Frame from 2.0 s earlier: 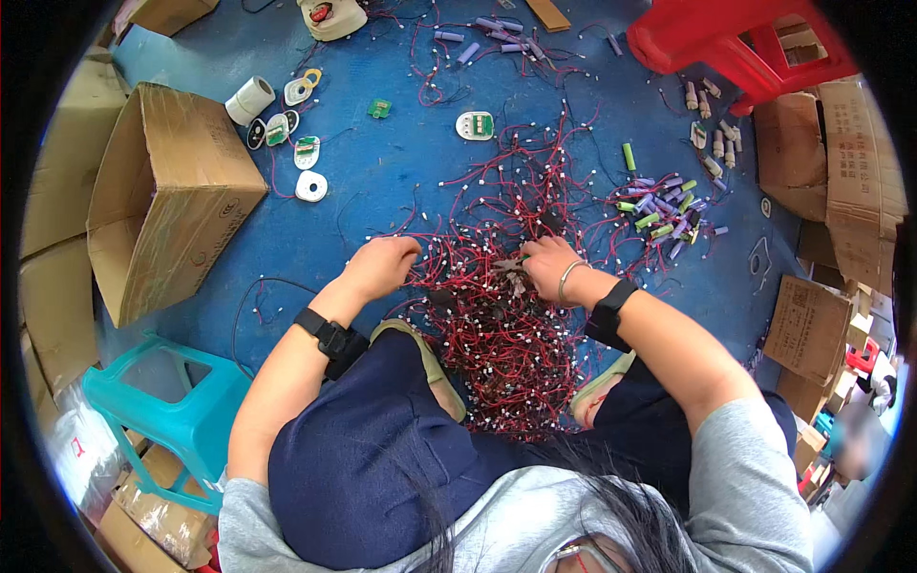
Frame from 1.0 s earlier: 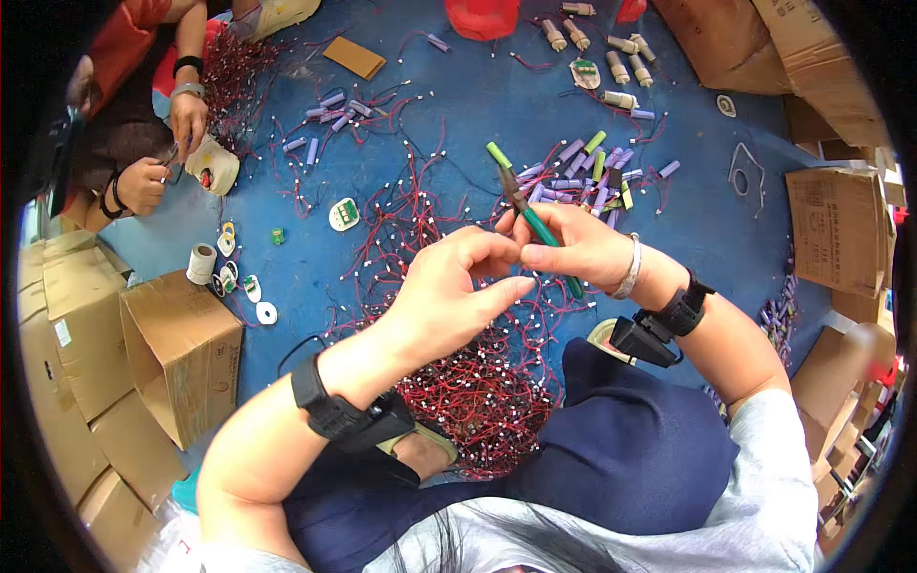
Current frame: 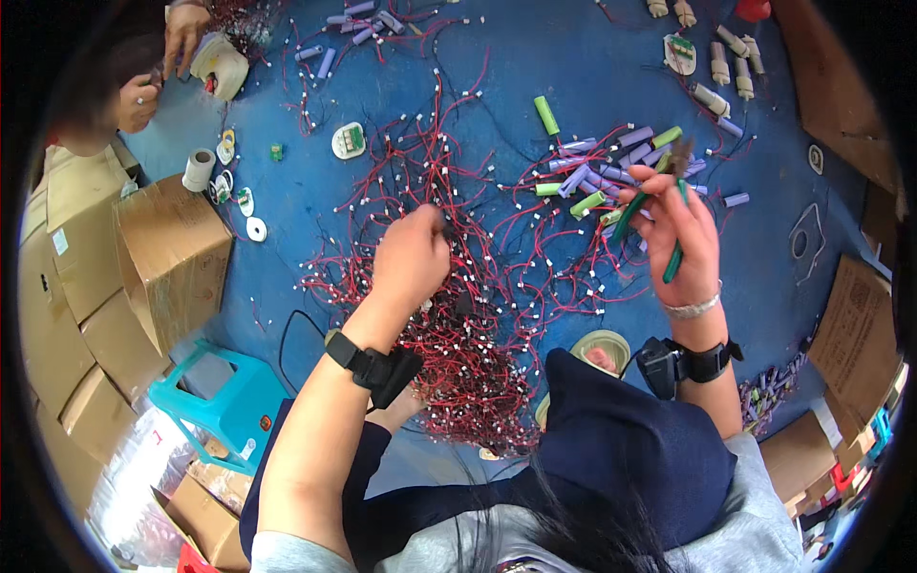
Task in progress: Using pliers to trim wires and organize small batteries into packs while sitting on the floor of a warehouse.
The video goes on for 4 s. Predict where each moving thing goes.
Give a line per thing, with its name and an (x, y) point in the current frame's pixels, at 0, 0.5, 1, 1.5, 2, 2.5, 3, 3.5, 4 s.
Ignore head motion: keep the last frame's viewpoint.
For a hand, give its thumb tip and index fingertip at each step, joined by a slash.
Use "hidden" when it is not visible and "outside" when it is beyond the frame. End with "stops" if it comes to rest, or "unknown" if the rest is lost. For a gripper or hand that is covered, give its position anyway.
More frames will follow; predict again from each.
green-handled cutting pliers: (671, 183) (737, 223) (567, 262) (537, 264) (552, 267) (539, 263) (548, 242) (551, 246) (570, 229)
green battery: (547, 189) (539, 195) (448, 199) (470, 237) (507, 249) (496, 248) (489, 246) (500, 238) (467, 229)
left hand: (438, 240)/(438, 228) (532, 209)/(522, 196) (454, 204)/(452, 189) (474, 240)/(459, 218) (491, 248)/(511, 237) (477, 253)/(494, 233) (491, 247)/(494, 220) (499, 248)/(502, 225) (489, 225)/(486, 222)
right hand: (676, 191)/(647, 183) (726, 245)/(700, 217) (563, 311)/(590, 279) (534, 307)/(551, 298) (552, 298)/(558, 301) (542, 308)/(552, 293) (545, 291)/(570, 260) (556, 287)/(576, 266) (575, 264)/(598, 255)

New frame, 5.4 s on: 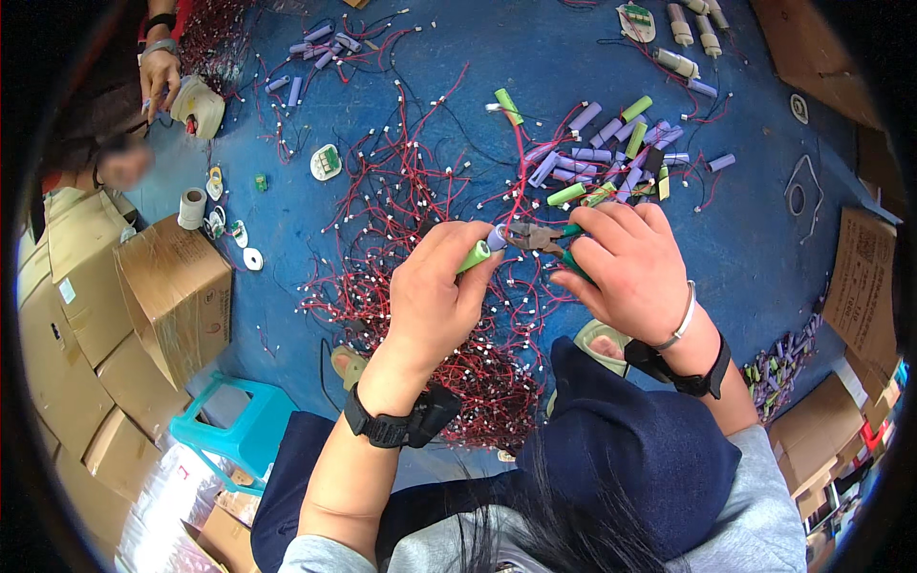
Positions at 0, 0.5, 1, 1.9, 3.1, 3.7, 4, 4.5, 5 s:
green-handled cutting pliers: (550, 239) (611, 253) (561, 252) (544, 277) (567, 243) (537, 280) (527, 276) (537, 263) (554, 297)
green battery: (474, 256) (493, 269) (443, 233) (448, 273) (457, 258) (453, 273) (467, 272) (465, 260) (355, 264)
purple battery: (497, 238) (520, 261) (476, 232) (476, 268) (471, 246) (467, 254) (482, 251) (485, 253) (384, 235)
left hand: (491, 255)/(487, 229) (497, 271)/(502, 240) (465, 223)/(468, 199) (471, 243)/(472, 236) (493, 260)/(482, 246) (480, 261)/(465, 231) (474, 271)/(474, 223) (484, 260)/(480, 229) (352, 237)/(368, 207)
right hand: (566, 279)/(583, 257) (613, 297)/(600, 309) (568, 303)/(586, 271) (588, 282)/(601, 277) (569, 270)/(596, 263) (554, 328)/(574, 296) (543, 322)/(560, 295) (557, 283)/(584, 283) (575, 317)/(574, 297)

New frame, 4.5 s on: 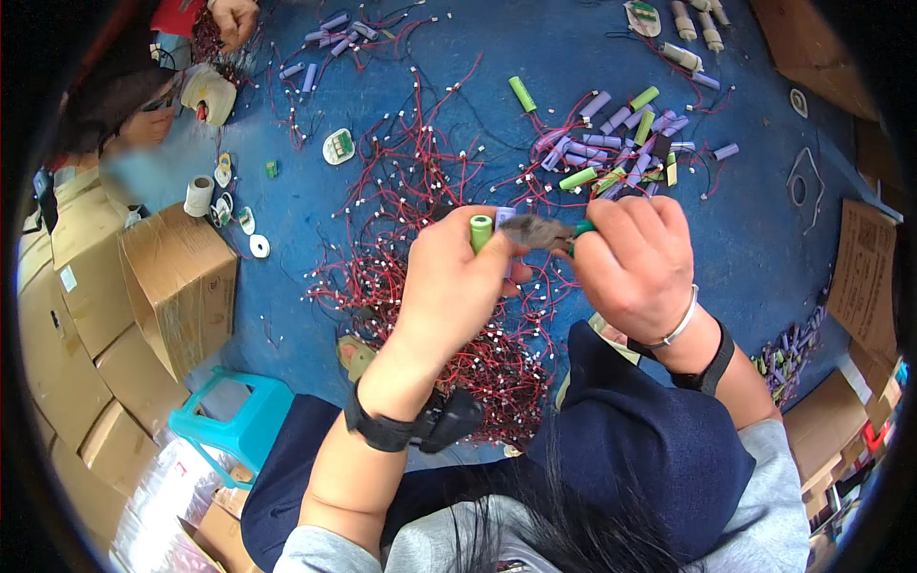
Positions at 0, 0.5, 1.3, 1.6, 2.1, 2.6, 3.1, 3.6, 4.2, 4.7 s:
green-handled cutting pliers: (553, 233) (565, 280) (581, 253) (581, 241) (530, 245) (555, 246) (588, 250) (625, 228) (558, 207) (586, 220)
green battery: (481, 232) (369, 236) hidden hidden (117, 341) hidden hidden hidden hidden hidden
purple battery: (504, 219) (413, 200) (425, 67) (279, 143) (112, 332) hidden hidden hidden hidden hidden
green battery: (521, 93) (521, 93) (521, 93) (521, 93) (521, 93) (521, 93) (521, 93) (499, 114) (498, 200) (523, 222)
left hand: (500, 232)/(496, 203) (369, 206)/(384, 180) (406, 83)/(411, 64) (397, 91)/(396, 76) (99, 336)/(109, 329) (281, 429)/(297, 348) (612, 76)/(579, 110) (493, 121)/(499, 110) (506, 206)/(499, 176) (523, 236)/(518, 217)
right hand: (573, 254)/(600, 252) (586, 300)/(585, 279) (592, 283)/(598, 258) (590, 271)/(600, 250) (551, 273)/(550, 248) (571, 280)/(576, 255) (601, 287)/(608, 258) (623, 278)/(631, 235) (574, 267)/(588, 226) (593, 258)/(619, 246)

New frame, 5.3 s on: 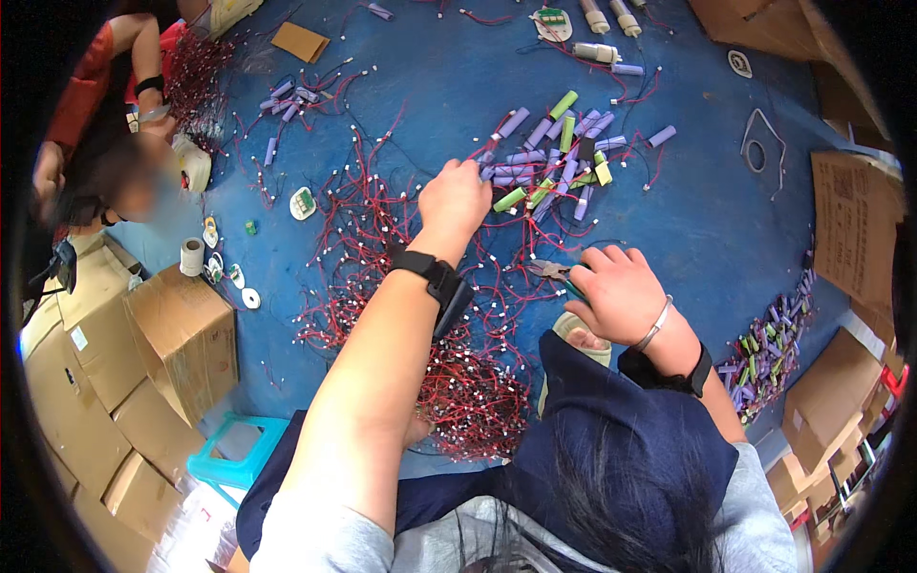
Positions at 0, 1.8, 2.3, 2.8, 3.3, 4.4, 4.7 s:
green-handled cutting pliers: (559, 272) (534, 260) (542, 237) (537, 306) (542, 266) (589, 243) (573, 251)
green battery: hidden (444, 282) (483, 257) (410, 265) (423, 255) (482, 291) (484, 295)
purple battery: (483, 159) (480, 258) (494, 228) (446, 237) (476, 234) (503, 222) (510, 226)
left hand: (484, 181)/(472, 178) (485, 268)/(482, 246) (490, 249)/(474, 240) (440, 238)/(440, 230) (464, 226)/(456, 228) (463, 221)/(500, 250) (469, 227)/(508, 245)
right hand: (575, 308)/(583, 287) (546, 298)/(563, 280) (565, 263)/(579, 259) (562, 335)/(558, 310) (544, 314)/(558, 281) (573, 280)/(588, 259) (564, 288)/(584, 270)

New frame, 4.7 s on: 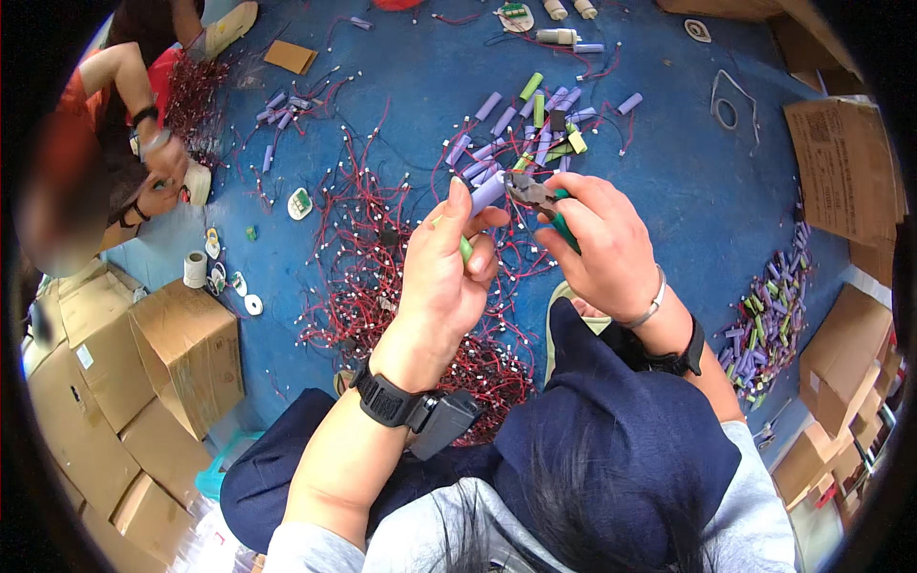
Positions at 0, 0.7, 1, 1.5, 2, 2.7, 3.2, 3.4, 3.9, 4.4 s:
green-handled cutting pliers: (545, 199) (587, 203) (555, 271) (599, 228) (520, 157) (451, 157) (422, 157) (434, 283) (480, 274) (471, 278)
green battery: (463, 246) (440, 224) (409, 205) (404, 178) (400, 149) (367, 184) (342, 228) (260, 269) (167, 401) hidden
purple battery: (486, 193) (496, 219) (435, 186) (487, 105) (407, 121) (362, 154) (333, 208) (255, 254) (164, 396) hidden
purple battery: (458, 149) (458, 149) (458, 149) (444, 136) (427, 121) (388, 147) (344, 190) (256, 243) (158, 396) hidden
left hand: (442, 183)/(481, 199) (480, 208)/(492, 197) (421, 165)/(442, 156) (488, 118)/(474, 109) (421, 109)/(431, 108) (363, 137)/(379, 140) (315, 192)/(329, 185) (233, 248)/(245, 228) (141, 397)/(155, 398) (399, 215)/(398, 198)
right hand: (542, 237)/(557, 215) (578, 230)/(576, 261) (571, 290)/(584, 277) (604, 273)/(610, 237) (537, 189)/(536, 158) (471, 176)/(469, 160) (424, 197)/(428, 207) (470, 287)/(460, 265) (507, 291)/(493, 269) (498, 303)/(486, 275)

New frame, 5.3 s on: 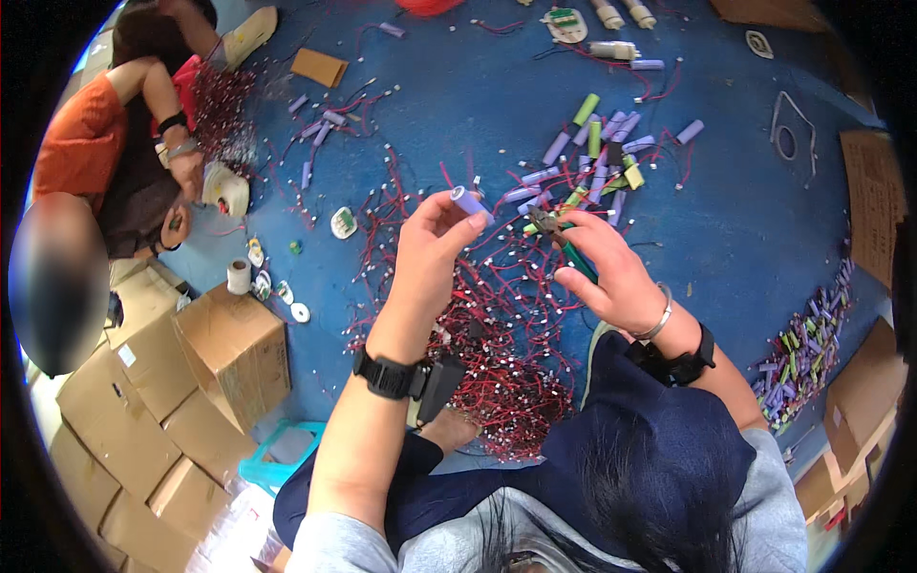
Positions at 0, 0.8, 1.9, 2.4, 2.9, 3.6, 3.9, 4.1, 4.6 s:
green-handled cutting pliers: (556, 232) (522, 250) (535, 268) (530, 255) (551, 245) (618, 178) (594, 269) (576, 334) (633, 253)
purple battery: (471, 205) (463, 246) (423, 246) (457, 244) (496, 241) (546, 255) (491, 186) (551, 164) (529, 170)
purple battery: (540, 176) (540, 176) (540, 176) (540, 176) (540, 176) (540, 176) (540, 176) (544, 168) (554, 148)
left hand: (481, 217)/(474, 200) (462, 263)/(458, 232) (423, 242)/(420, 227) (445, 252)/(444, 237) (457, 250)/(478, 242) (537, 238)/(558, 257) (511, 186)/(516, 185) (561, 165)/(551, 166) (552, 167)/(538, 154)
right hand: (557, 279)/(562, 241) (538, 291)/(546, 262) (560, 294)/(567, 276) (541, 295)/(554, 269) (559, 281)/(580, 265) (616, 220)/(636, 221) (616, 290)/(620, 282) (597, 336)/(601, 335) (624, 298)/(635, 280)

